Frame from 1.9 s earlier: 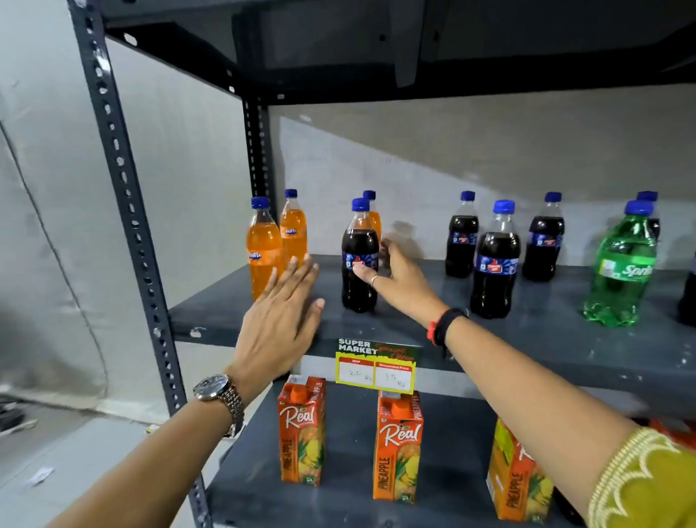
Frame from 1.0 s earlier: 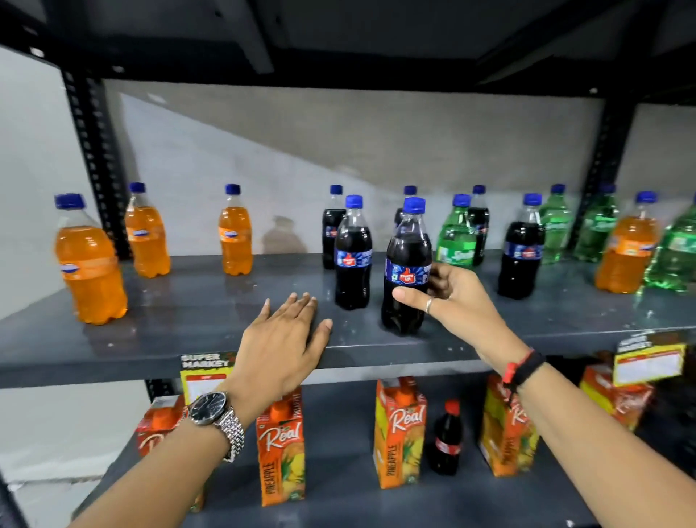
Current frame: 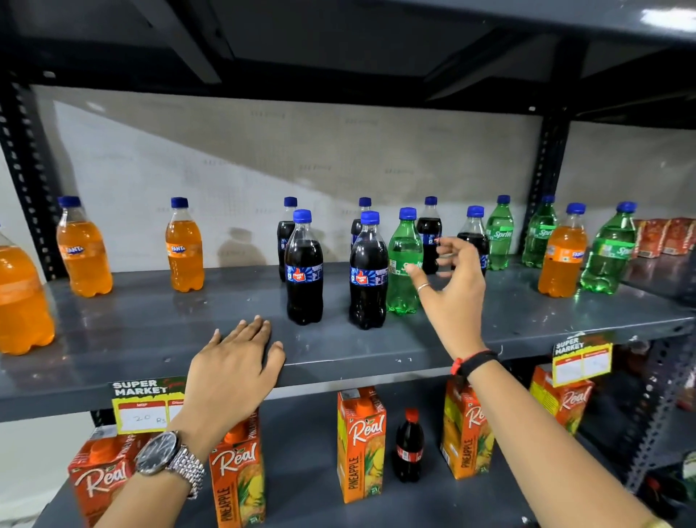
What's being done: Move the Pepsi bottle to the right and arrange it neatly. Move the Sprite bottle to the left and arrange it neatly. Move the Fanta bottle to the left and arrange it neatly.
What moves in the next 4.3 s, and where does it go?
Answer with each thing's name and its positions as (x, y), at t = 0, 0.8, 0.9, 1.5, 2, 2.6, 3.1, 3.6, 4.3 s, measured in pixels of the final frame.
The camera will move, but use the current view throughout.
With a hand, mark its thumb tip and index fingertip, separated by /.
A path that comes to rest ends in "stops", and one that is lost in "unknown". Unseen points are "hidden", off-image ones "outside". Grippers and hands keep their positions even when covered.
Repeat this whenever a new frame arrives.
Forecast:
green Sprite bottle: (405, 265) (510, 268) (538, 268) (531, 264) stops
orange Fanta bottle: (563, 254) (563, 254) (563, 254) (563, 254) (572, 256) (403, 260) (160, 288) (142, 285) (153, 281)
left hand: (276, 343)/(270, 319) (457, 351)/(450, 334) (463, 336)/(452, 327) (466, 329)/(450, 324) (468, 333)/(449, 324) (275, 362)/(273, 345) outside (36, 328)/(6, 307) (37, 330)/outside
right hand: (403, 268)/(436, 244) (510, 292)/(529, 265) (529, 294)/(544, 269) (546, 275)/(560, 258) (555, 276)/(568, 261) (373, 297)/(390, 265) (126, 320)/(168, 289) (112, 323)/(164, 288) (132, 323)/(174, 295)

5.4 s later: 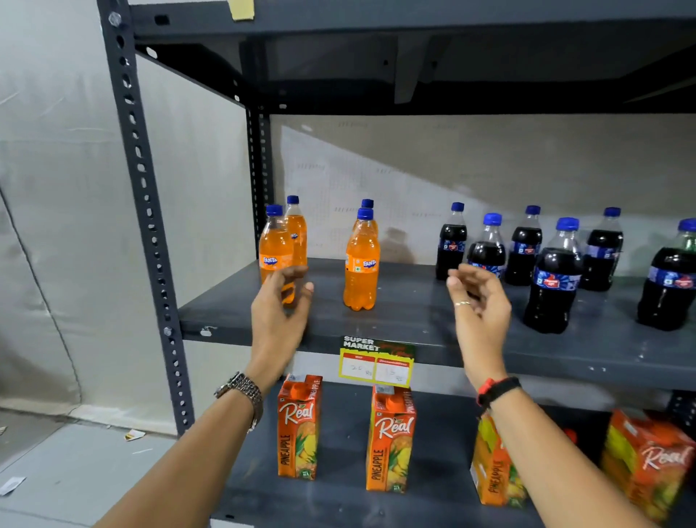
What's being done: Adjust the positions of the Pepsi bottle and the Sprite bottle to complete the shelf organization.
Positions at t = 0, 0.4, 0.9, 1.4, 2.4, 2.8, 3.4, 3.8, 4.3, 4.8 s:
dark cola bottle with blue cap: (556, 280) (556, 280) (566, 275) (567, 276) (564, 275) (569, 275) stops
dark cola bottle with blue cap: (486, 263) (486, 263) (481, 270) (478, 272) (473, 270) (473, 270) (480, 270) stops
dark cola bottle with blue cap: (671, 279) (671, 279) (671, 279) (671, 279) (671, 279) (671, 279) (671, 279) (662, 278) (652, 278) (649, 277)
left hand: (316, 284)/(311, 267) (468, 281)/(442, 262) (501, 304)/(457, 284) (493, 305)/(465, 291) (486, 304)/(463, 291) (492, 305)/(462, 291) (645, 294)/(627, 268) outside/(647, 293) outside/(640, 296) (693, 315)/(640, 298)
right hand: (460, 279)/(465, 267) (535, 292)/(579, 271) (554, 312)/(571, 288) (562, 314)/(570, 293) (564, 309)/(567, 292) (577, 304)/(584, 285) outside outside outside outside

